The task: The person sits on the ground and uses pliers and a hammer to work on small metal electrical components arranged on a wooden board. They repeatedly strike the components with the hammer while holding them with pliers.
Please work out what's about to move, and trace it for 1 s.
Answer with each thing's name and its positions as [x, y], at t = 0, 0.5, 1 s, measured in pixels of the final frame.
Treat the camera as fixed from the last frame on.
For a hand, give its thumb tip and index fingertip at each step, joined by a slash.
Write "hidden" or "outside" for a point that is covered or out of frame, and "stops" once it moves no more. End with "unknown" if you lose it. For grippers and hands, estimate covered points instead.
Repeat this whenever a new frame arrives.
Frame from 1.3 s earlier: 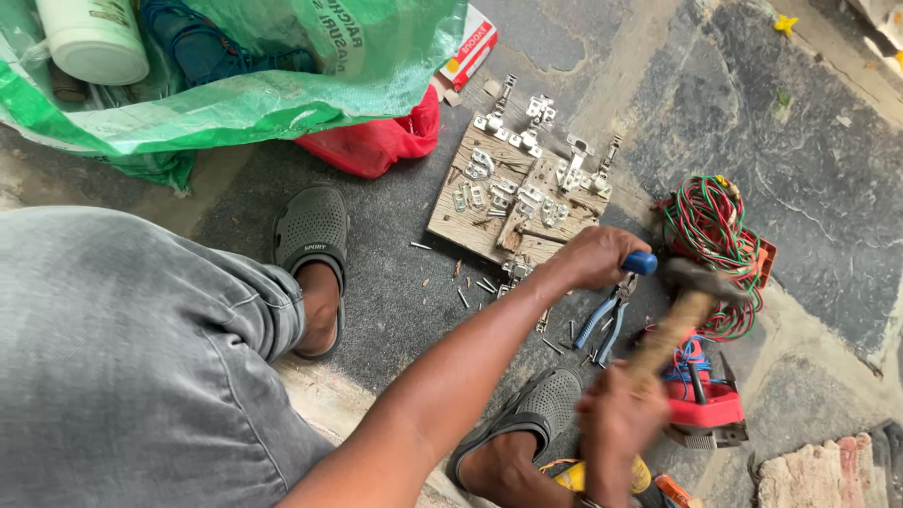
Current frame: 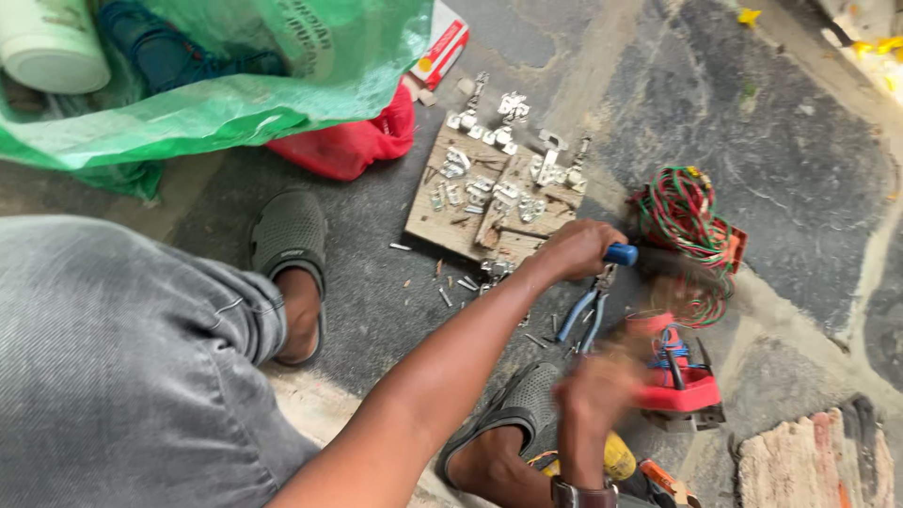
wooden-handled hammer: [655, 308] [622, 337] [618, 354]
blue-handled screwdriver: [611, 253] [603, 259] [607, 274]
left hand: [599, 260]/[612, 255] [602, 268]/[608, 264] [598, 280]/[608, 276]
right hand: [610, 353]/[624, 350] [592, 362]/[596, 357] [568, 367]/[574, 365]

